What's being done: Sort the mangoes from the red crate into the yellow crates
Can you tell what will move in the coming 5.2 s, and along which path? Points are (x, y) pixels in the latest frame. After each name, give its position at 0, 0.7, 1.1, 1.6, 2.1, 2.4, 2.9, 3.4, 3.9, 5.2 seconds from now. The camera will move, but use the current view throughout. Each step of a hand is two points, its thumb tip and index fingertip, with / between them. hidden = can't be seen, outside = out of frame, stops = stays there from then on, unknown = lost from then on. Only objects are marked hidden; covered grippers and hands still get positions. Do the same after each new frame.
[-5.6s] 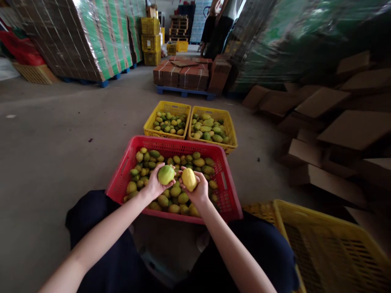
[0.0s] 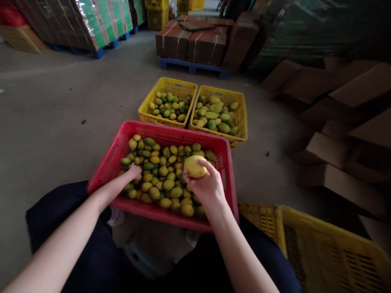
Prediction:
large yellow mango: (195, 167) (192, 163) (180, 170) (185, 181) (179, 179) (179, 180) (178, 176) (180, 174) (182, 178) (178, 182)
small yellow mango: hidden (157, 165) (155, 161) (157, 177) (156, 177) (160, 172) (161, 168) (152, 168) (150, 169) (154, 165)
right hand: (198, 160)/(198, 158) (195, 168)/(195, 154) (170, 181)/(190, 153) (179, 187)/(186, 184) (173, 182)/(184, 171) (182, 163)/(171, 174) (181, 164)/(177, 168) (184, 163)/(180, 164) (186, 163)/(178, 168) (184, 166)/(172, 171)

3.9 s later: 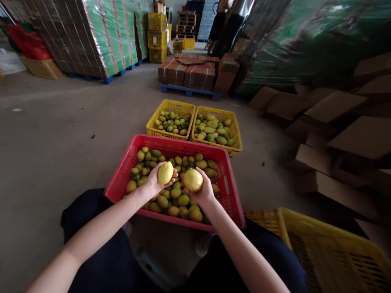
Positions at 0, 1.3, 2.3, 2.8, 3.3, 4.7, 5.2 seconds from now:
large yellow mango: (192, 180) (189, 184) (195, 173) (193, 170) (191, 173) (205, 173) (200, 175)
small yellow mango: (166, 173) (169, 169) (174, 169) (175, 169) (175, 170) (156, 195) hidden
left hand: (166, 163)/(174, 169) (166, 161)/(175, 168) (179, 179)/(176, 165) (177, 169)/(176, 164) (173, 165)/(177, 167) (168, 184)/(168, 185) (157, 148)/(159, 153)
right hand: (195, 167)/(189, 171) (193, 171)/(184, 174) (184, 181)/(201, 167) (190, 172)/(194, 165) (197, 167)/(188, 170) (211, 166)/(205, 163) (207, 169)/(203, 169)

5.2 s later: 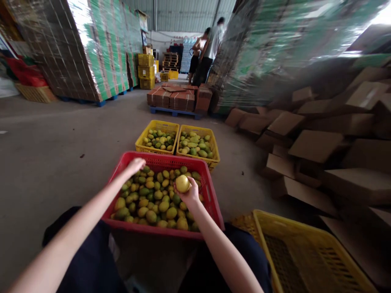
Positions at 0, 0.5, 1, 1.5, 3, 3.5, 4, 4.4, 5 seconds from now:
large green mango: hidden hidden hidden hidden (190, 174) (186, 175) (187, 173) (176, 174) (171, 183)
small bright yellow mango: hidden hidden hidden hidden hidden hidden hidden (147, 163) (154, 182)
left hand: (144, 162)/(146, 166) (142, 210)/(143, 214) (145, 214)/(145, 219) unknown
right hand: (187, 177)/(184, 178) (190, 178)/(186, 179) (183, 183)/(182, 183) (177, 185)/(180, 184) (189, 167)/(188, 170) (185, 170)/(183, 172) (185, 169)/(184, 170) (177, 171)/(175, 172) (167, 188)/(175, 179)

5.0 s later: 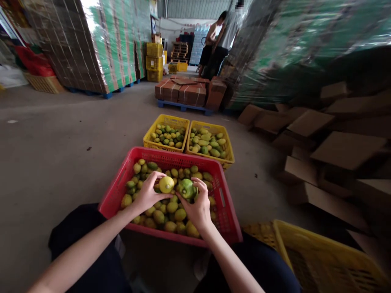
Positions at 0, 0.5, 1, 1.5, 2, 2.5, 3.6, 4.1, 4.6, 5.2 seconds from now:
large green mango: (186, 188) (186, 190) (185, 189) (183, 192) (184, 185) (190, 193) (180, 198) (184, 200) (185, 197) (186, 190)
small bright yellow mango: (166, 185) (169, 188) (168, 187) (168, 188) (165, 180) (160, 182) (158, 187) (159, 187) (159, 185) (161, 182)
left hand: (173, 195)/(166, 178) (174, 199)/(170, 182) (169, 185)/(169, 184) (167, 185)/(170, 183) (160, 174)/(166, 172) (158, 174)/(166, 177) (158, 176)/(162, 178) (158, 177)/(166, 182) (160, 175)/(164, 178) (157, 177)/(165, 175)
right hand: (181, 192)/(192, 184) (184, 194)/(191, 186) (183, 187)/(187, 184) (186, 184)/(181, 186) (190, 183)/(189, 178) (194, 182)/(189, 184) (183, 185)/(178, 189) (185, 186)/(182, 189) (187, 185)/(185, 187) (190, 183)/(182, 184)

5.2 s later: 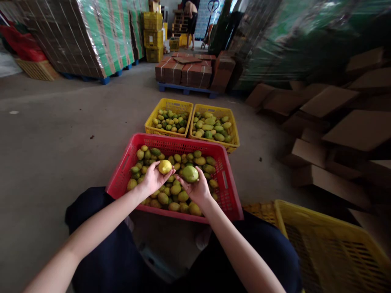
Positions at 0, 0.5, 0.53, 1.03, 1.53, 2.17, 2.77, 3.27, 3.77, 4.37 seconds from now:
large green mango: (189, 173) (190, 174) (189, 174) (191, 169) (190, 169) (188, 171) (196, 179) (193, 182) (187, 185) (204, 153)
small bright yellow mango: (164, 167) (165, 167) (165, 168) (169, 164) (171, 166) (164, 166) (159, 166) (157, 137) hidden hidden
left hand: (160, 162)/(169, 160) (161, 163)/(169, 165) (161, 163)/(169, 165) (173, 172)/(170, 157) (174, 173)/(173, 158) (161, 158)/(171, 157) (160, 157)/(166, 159) (163, 130)/(165, 137) (162, 179)/(158, 182) (150, 179)/(148, 179)
right hand: (193, 167)/(186, 168) (194, 168)/(184, 172) (194, 168)/(184, 171) (182, 173)/(193, 161) (186, 172)/(191, 159) (193, 170)/(190, 163) (200, 167)/(194, 167) (194, 170)/(189, 172) (188, 175)/(184, 179) (208, 149)/(203, 150)

